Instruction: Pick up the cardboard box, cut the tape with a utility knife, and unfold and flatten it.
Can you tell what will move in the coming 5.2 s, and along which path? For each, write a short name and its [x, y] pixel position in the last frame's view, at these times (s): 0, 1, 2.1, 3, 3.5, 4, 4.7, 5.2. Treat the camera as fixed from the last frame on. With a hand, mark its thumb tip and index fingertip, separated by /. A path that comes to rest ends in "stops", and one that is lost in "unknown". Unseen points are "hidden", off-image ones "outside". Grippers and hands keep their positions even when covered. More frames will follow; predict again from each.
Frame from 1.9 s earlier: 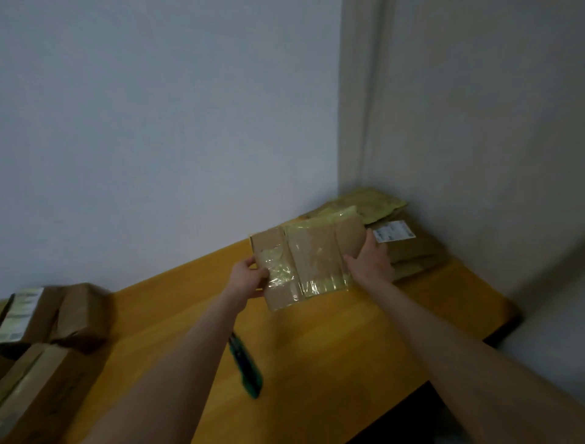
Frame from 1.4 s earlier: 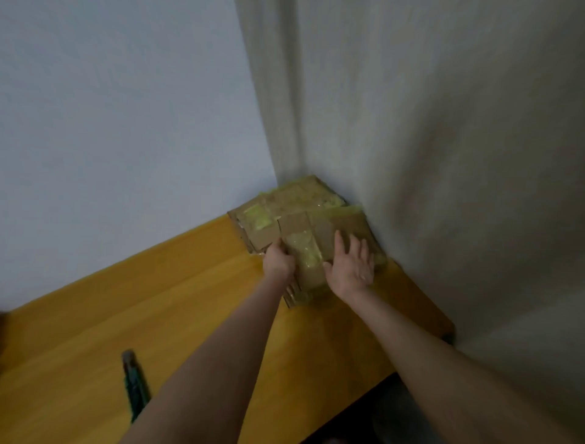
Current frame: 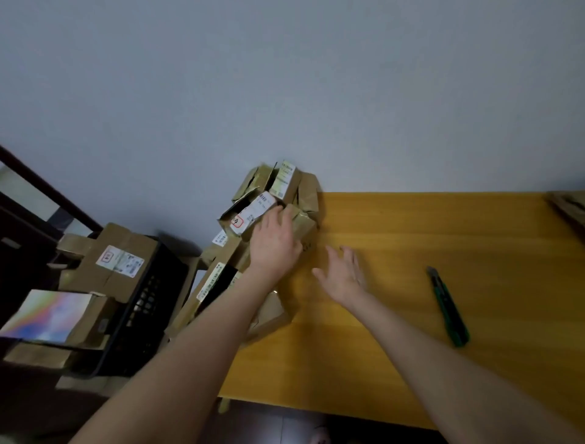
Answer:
green utility knife: [448, 308] [448, 308] [442, 295] [434, 298] [433, 291] [433, 298] [433, 303] [401, 289]
brown cardboard box with shipping label: [215, 284] [376, 231] [370, 259] [360, 272] [358, 274] [359, 275] [363, 283] [369, 291]
left hand: [297, 237]/[288, 203] [386, 215]/[379, 216] [395, 271]/[375, 235] [364, 295]/[366, 248] [366, 294]/[358, 245] [367, 293]/[358, 246] [375, 294]/[354, 248] [366, 269]/[351, 266]
right hand: [314, 266]/[328, 244] [449, 205]/[409, 227] [433, 303]/[455, 292] [434, 301]/[437, 292] [429, 290]/[430, 272] [433, 298]/[433, 277] [429, 290]/[428, 293] [398, 280]/[398, 283]

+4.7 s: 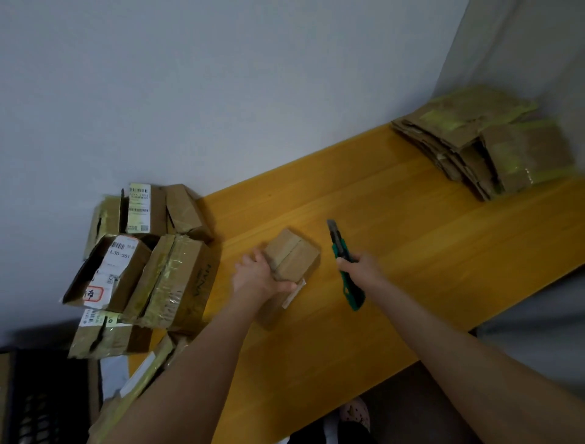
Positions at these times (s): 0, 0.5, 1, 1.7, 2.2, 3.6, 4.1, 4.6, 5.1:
green utility knife: [346, 266] [313, 268] [314, 250] [308, 259] [317, 298] [337, 256] [335, 264] [335, 278] [342, 269]
brown cardboard box with shipping label: [282, 275] [287, 281] [279, 266] [280, 267] [271, 261] [275, 269] [266, 257] [262, 265] [268, 272]
left hand: [294, 285]/[256, 248] [275, 266]/[260, 269] [270, 259]/[242, 244] [273, 260]/[245, 244] [262, 252]/[235, 246] [296, 296]/[288, 235] [295, 280]/[264, 224] [291, 286]/[261, 235] [299, 265]/[255, 237]
right hand: [337, 259]/[338, 260] [308, 262]/[309, 265] [309, 245]/[308, 238] [303, 253]/[298, 227] [310, 297]/[301, 274] [338, 255]/[338, 256] [329, 266]/[329, 241] [330, 278]/[325, 250] [335, 262]/[336, 247]

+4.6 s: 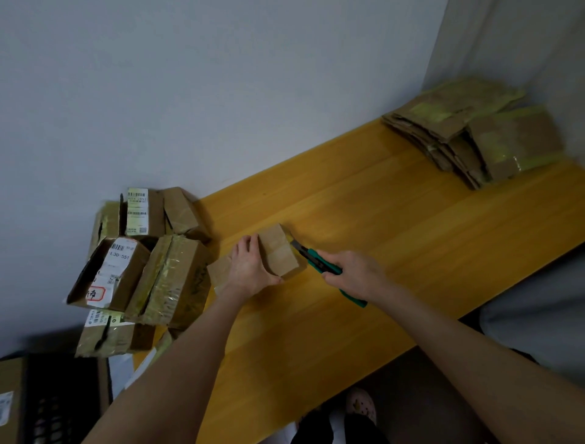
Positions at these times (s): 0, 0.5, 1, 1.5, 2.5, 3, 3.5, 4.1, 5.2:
green utility knife: [327, 270] [335, 262] [322, 243] [327, 249] [327, 249] [327, 249] [324, 247] [330, 260] [331, 259]
brown cardboard box with shipping label: [256, 261] [263, 268] [284, 286] [287, 285] [283, 295] [285, 298] [277, 290] [266, 275] [272, 283]
left hand: [285, 280]/[254, 232] [292, 259]/[250, 235] [277, 277]/[253, 251] [294, 282]/[255, 255] [268, 275]/[264, 280] [258, 273]/[254, 286] [279, 273]/[270, 244] [264, 262]/[273, 239] [255, 259]/[265, 244]
right hand: [321, 270]/[316, 244] [327, 254]/[328, 240] [309, 247]/[321, 240] [300, 272]/[310, 279] [295, 283]/[308, 294] [299, 282]/[309, 291] [322, 258]/[341, 247] [334, 266]/[332, 249] [330, 265]/[328, 253]

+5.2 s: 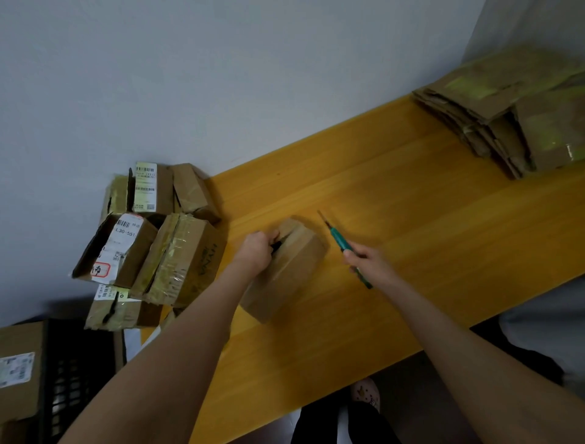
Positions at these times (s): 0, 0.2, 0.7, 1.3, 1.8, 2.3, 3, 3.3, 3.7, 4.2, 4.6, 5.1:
green utility knife: [346, 249] [353, 245] [359, 258] stops
brown cardboard box with shipping label: [282, 269] [282, 270] [296, 277] [284, 251] [292, 239] [285, 210] [266, 133] [287, 146] [279, 170] [282, 195] [293, 192] [290, 201]
left hand: [264, 244]/[276, 228] [264, 247]/[269, 231] [276, 243]/[276, 252] [262, 216]/[267, 222] [250, 208]/[258, 218] [272, 157]/[271, 180] [236, 142]/[172, 120] [216, 148]/[220, 134] [198, 135]/[222, 165] [232, 184]/[228, 165] [235, 209]/[246, 206] [200, 176]/[219, 184]
right hand: [344, 254]/[342, 241] [360, 258]/[359, 233] [315, 259]/[330, 244] [315, 230]/[323, 220] [326, 226]/[342, 202] [311, 177]/[332, 138] [335, 117]/[336, 141] [351, 134]/[350, 147] [346, 169]/[346, 157] [354, 152]/[333, 168] [315, 185]/[329, 193] [356, 183]/[344, 187]

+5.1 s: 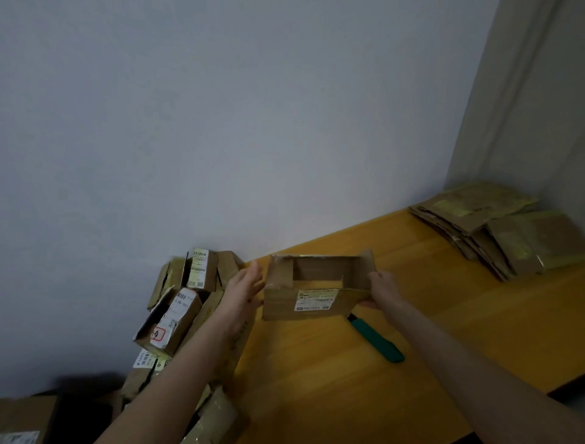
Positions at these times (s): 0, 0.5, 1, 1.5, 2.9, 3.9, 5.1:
brown cardboard box with shipping label: [317, 286] [314, 281] [323, 288] [289, 298] [334, 337] [336, 343] [555, 198]
left hand: [262, 263]/[267, 269] [281, 295]/[266, 285] [271, 291]/[279, 290] [240, 292]/[232, 285] [326, 347]/[310, 327] [286, 341]/[274, 340] [488, 215]/[466, 208]
right hand: [369, 275]/[360, 278] [367, 271]/[363, 270] [381, 260]/[370, 282] [348, 292]/[360, 282] [325, 343]/[323, 318] [358, 361]/[355, 333] [512, 218]/[518, 198]

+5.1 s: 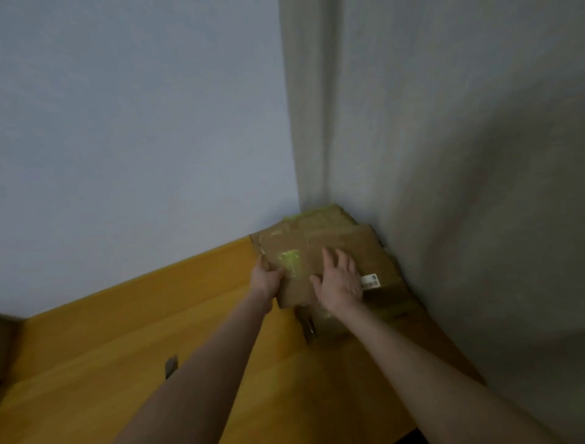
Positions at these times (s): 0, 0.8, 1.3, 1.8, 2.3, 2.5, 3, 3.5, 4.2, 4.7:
green utility knife: [171, 368] [171, 368] [171, 368] [171, 368] [171, 368] [171, 368] [171, 368] [171, 368] [125, 402] [84, 416]
brown cardboard box with shipping label: [327, 265] [279, 304] stops
taped cardboard box printed HYNA: outside outside outside outside [20, 406] [34, 383] [37, 396] [42, 406] [23, 402] [26, 404]
left hand: [284, 270]/[271, 255] [109, 371]/[93, 336] outside outside outside outside outside [44, 429]/[21, 367] outside/[11, 366] outside/[6, 369]
right hand: [311, 273]/[326, 245] [159, 329]/[170, 304] outside outside [95, 390]/[107, 396] [54, 382]/[73, 386] [32, 398]/[62, 399] [92, 407]/[117, 387] [99, 398]/[110, 387] [43, 426]/[59, 390]

